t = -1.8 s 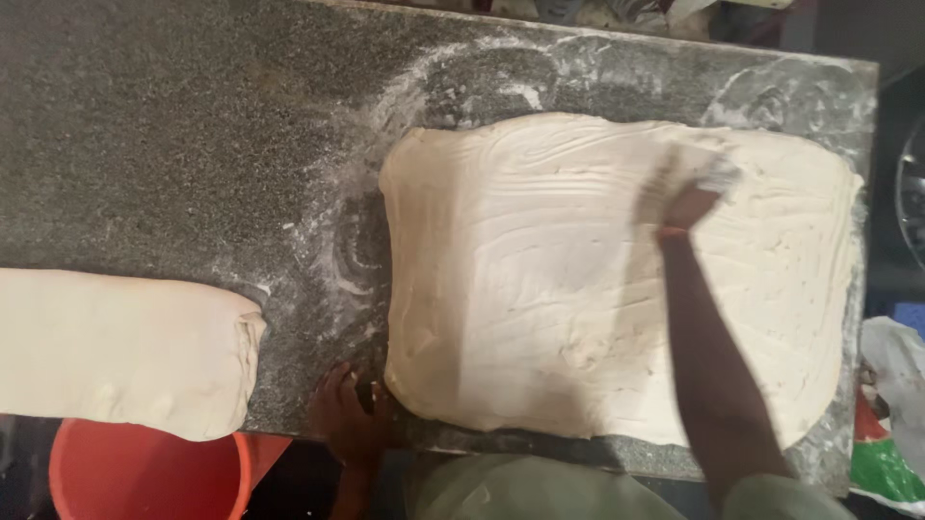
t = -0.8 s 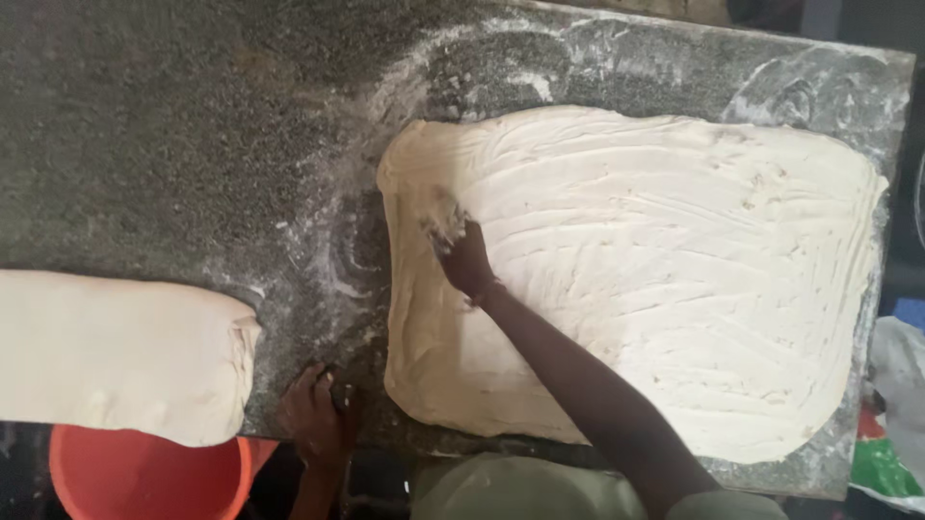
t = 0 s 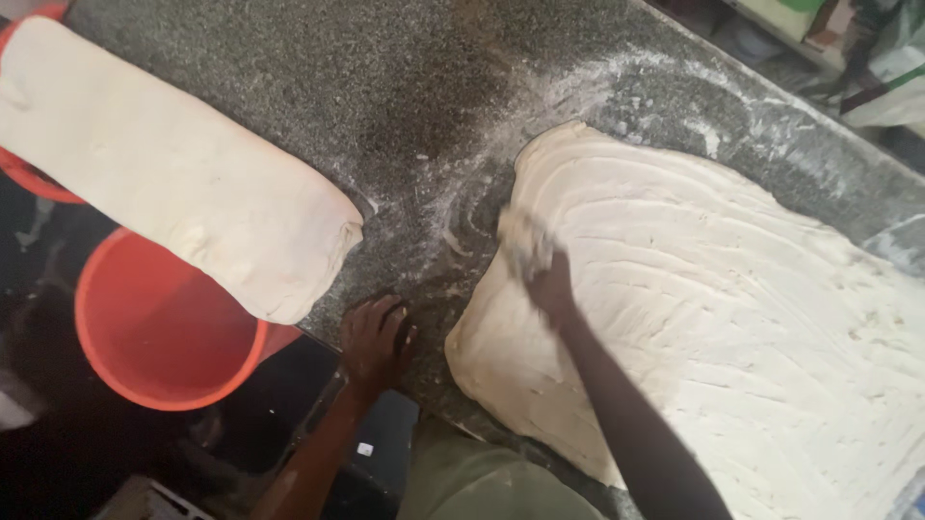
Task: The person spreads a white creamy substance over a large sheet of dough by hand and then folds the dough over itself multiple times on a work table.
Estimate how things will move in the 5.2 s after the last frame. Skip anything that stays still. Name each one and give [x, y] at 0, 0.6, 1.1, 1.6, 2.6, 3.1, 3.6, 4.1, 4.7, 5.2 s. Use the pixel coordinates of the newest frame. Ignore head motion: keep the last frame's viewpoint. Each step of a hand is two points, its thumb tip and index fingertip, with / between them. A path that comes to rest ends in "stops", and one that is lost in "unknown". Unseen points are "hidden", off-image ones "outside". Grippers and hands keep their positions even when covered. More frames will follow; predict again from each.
left hand: [413, 328]/[401, 307] [414, 333]/[402, 313] [408, 337]/[398, 318] [412, 337]/[399, 318] [416, 336]/[406, 317] [410, 343]/[399, 320] [415, 341]/[406, 323] [416, 349]/[406, 333] [417, 353]/[409, 335] [426, 352]/[419, 335]
right hand: [521, 250]/[525, 229] [599, 227]/[620, 196] [594, 301]/[604, 266] [553, 349]/[560, 321] [662, 313]/[677, 292] [694, 318]/[684, 292] [505, 374]/[511, 339] [523, 413]/[519, 391] [503, 430]/[503, 410] [507, 405]/[514, 383]

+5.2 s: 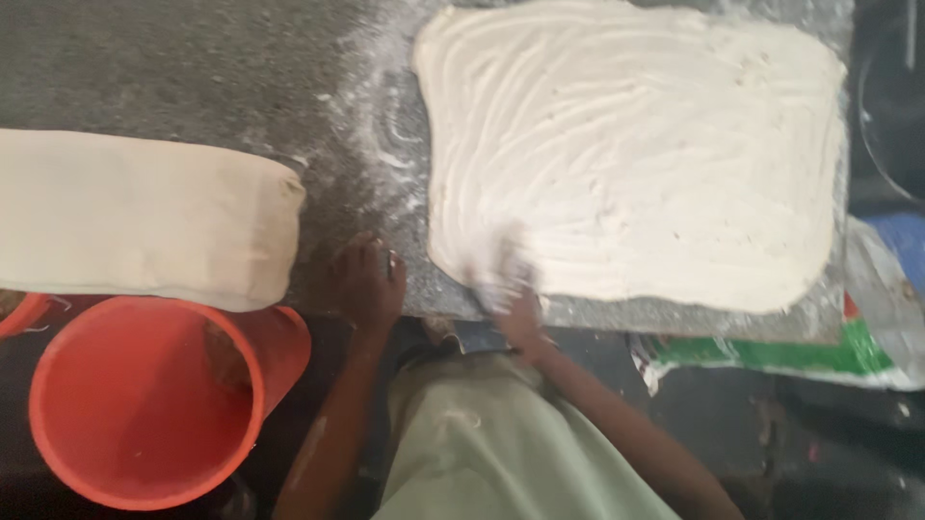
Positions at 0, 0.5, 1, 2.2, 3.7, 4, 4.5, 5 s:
right hand: [488, 286]/[483, 261] [564, 225]/[599, 181] [633, 216]/[644, 183] [527, 318]/[542, 313] [589, 248]/[586, 248] [612, 244]/[606, 241] [660, 222]/[639, 218] [691, 207]/[647, 217]

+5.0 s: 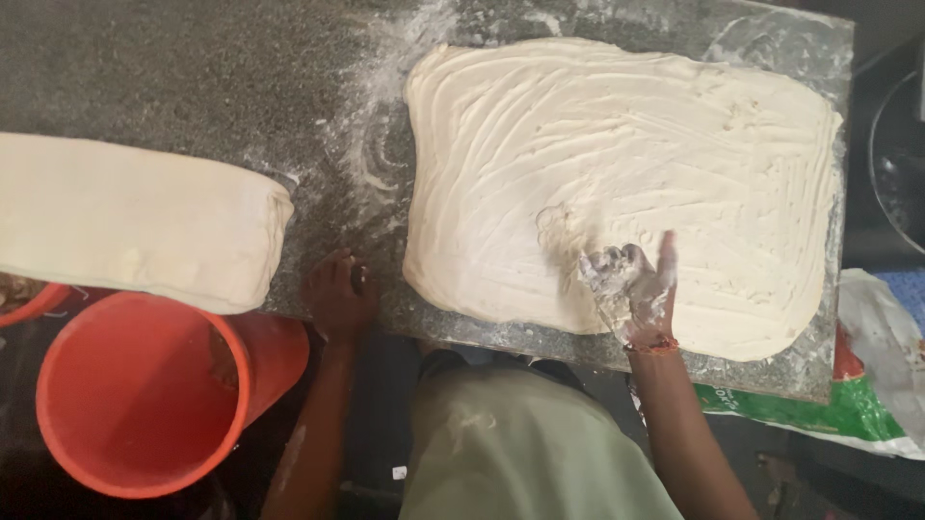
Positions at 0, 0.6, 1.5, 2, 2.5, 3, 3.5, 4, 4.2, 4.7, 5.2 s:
left hand: [364, 270]/[353, 261] [360, 271]/[351, 264] [370, 267]/[361, 257] [364, 265]/[356, 259] [376, 260]/[357, 245] [392, 261]/[370, 246] [391, 263]/[371, 249] [390, 261]/[370, 247] [383, 258]/[362, 245] [380, 268]/[363, 248] [364, 268]/[347, 258]
right hand: [662, 241]/[622, 249] [583, 206]/[576, 196] [570, 253]/[565, 225] [594, 205]/[614, 187] [641, 103]/[663, 91] [622, 174]/[619, 146] [563, 155]/[575, 130] [644, 95]/[651, 72] [618, 89]/[612, 67] [608, 87]/[608, 77] [819, 133]/[827, 129]

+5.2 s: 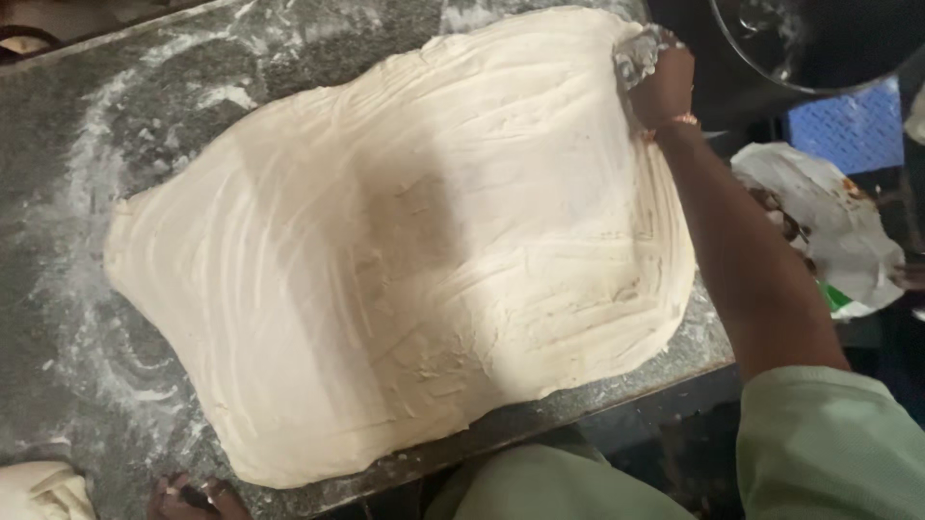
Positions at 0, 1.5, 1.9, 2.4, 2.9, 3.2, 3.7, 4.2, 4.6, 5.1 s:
left hand: [202, 479]/[174, 484] [216, 501]/[186, 504] [211, 498]/[179, 501] [203, 508]/[169, 508] [208, 501]/[171, 503] [202, 512]/[162, 513] outside outside outside outside
right hand: [624, 66]/[630, 59] [557, 348]/[574, 313] [606, 411]/[647, 378] [567, 383]/[544, 374] [528, 379]/[509, 345] [427, 428]/[434, 373] [502, 349]/[506, 294] [682, 351]/[625, 280] [684, 352]/[609, 281] [461, 301]/[482, 241]

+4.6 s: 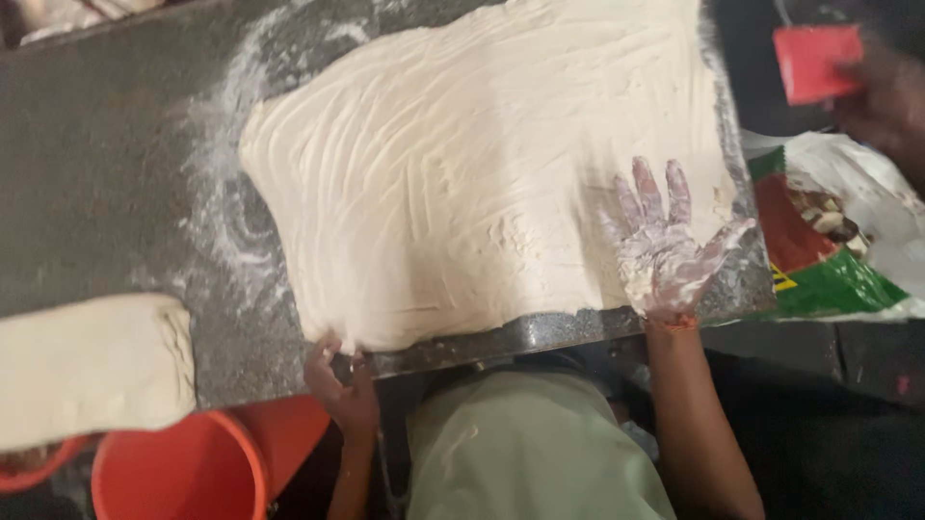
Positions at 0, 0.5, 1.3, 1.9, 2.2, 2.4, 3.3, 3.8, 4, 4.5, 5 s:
red plastic dough scraper: [818, 64] [818, 64] [818, 64] [818, 64] [818, 64] [818, 64] outside outside outside [651, 94] [454, 181]
left hand: [358, 350]/[335, 345] [336, 361]/[307, 352] [335, 311]/[311, 303] [471, 216]/[453, 191] [617, 136]/[615, 114] [658, 54]/[661, 27] outside outside outside [617, 162]/[634, 138] [489, 210]/[493, 187]
right hand: [718, 216]/[660, 165] [525, 191]/[552, 142] [729, 230]/[667, 167] [749, 238]/[696, 192] [850, 201]/[760, 162] [889, 150]/[790, 128] [828, 82]/[767, 81] [851, 73]/[794, 57] [869, 43]/[807, 20] [818, 18]/outside [601, 111]/[534, 48]

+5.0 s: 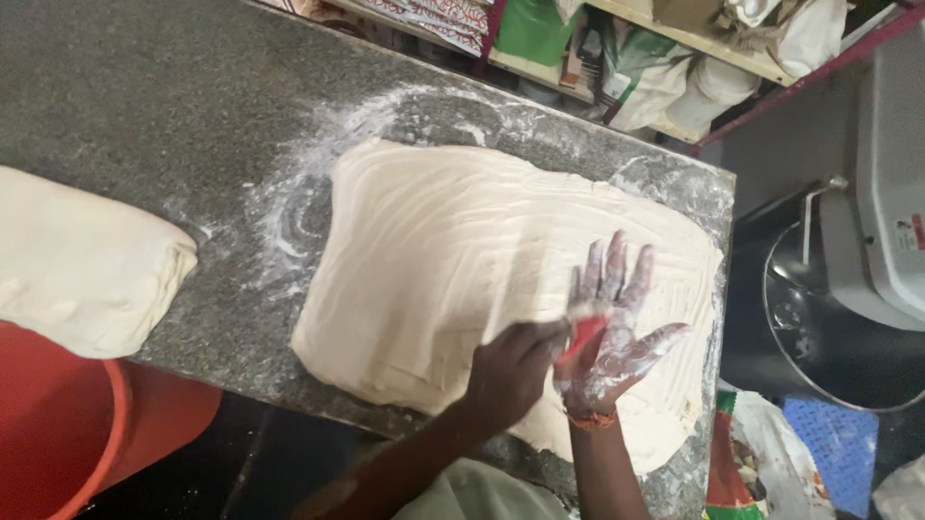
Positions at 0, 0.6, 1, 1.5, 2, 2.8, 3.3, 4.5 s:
red plastic dough scraper: [581, 338] [430, 342] [452, 383] [463, 382] [389, 335] [396, 356] [376, 356] [346, 363]
left hand: [545, 352]/[561, 336] [440, 333]/[443, 312] [459, 356]/[464, 337] [460, 355]/[456, 339] [370, 322]/[349, 304] [373, 340]/[365, 321] [355, 339]/[348, 323] [325, 351]/[320, 340]
right hand: [693, 330]/[640, 247] [580, 372]/[573, 332] [517, 354]/[507, 344] [509, 367]/[500, 361] [590, 439]/[580, 405] [649, 435]/[652, 427] [539, 367]/[557, 341] [591, 391]/[598, 369]

